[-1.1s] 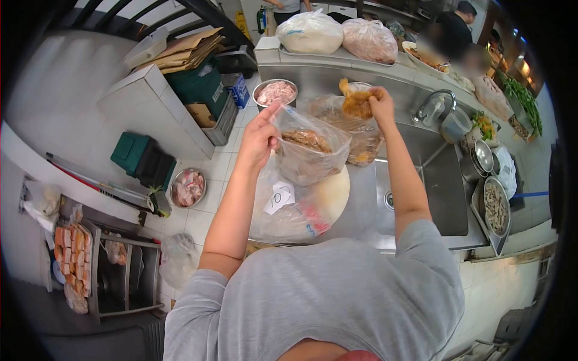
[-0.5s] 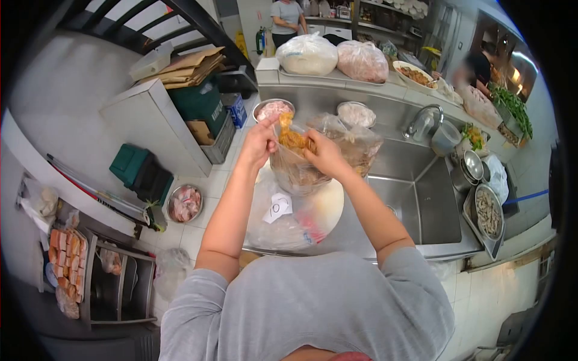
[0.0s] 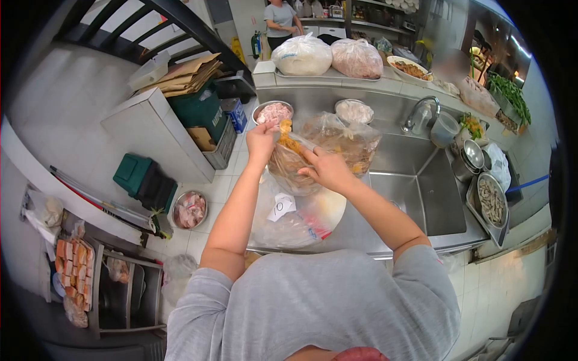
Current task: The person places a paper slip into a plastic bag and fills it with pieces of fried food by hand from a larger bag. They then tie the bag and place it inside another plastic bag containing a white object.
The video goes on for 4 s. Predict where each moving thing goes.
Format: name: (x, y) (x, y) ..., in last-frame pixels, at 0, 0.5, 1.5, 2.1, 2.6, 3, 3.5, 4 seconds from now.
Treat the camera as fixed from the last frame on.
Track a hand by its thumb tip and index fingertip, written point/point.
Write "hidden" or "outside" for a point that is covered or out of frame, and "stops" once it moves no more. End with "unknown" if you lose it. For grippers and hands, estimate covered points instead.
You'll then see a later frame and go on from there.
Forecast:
clear plastic bag of fried food with paper slips: (294, 164) (313, 137) (305, 124) (267, 114) (254, 119) (276, 121) (274, 122) (271, 125)
golden piece of fried food: (290, 143) (304, 111) (296, 99) (260, 100) (251, 100) (271, 112) (267, 118) (264, 121)
left hand: (275, 130)/(275, 125) (274, 84)/(276, 88) (290, 82)/(277, 89) (251, 76)/(241, 89) (246, 75)/(234, 87) (263, 94)/(255, 104) (261, 118)/(245, 111) (286, 215)/(277, 194)
right hand: (304, 167)/(305, 151) (336, 114)/(333, 112) (306, 92)/(323, 90) (276, 92)/(285, 92) (267, 95)/(269, 98) (286, 103)/(286, 104) (338, 101)/(339, 98) (317, 210)/(317, 200)

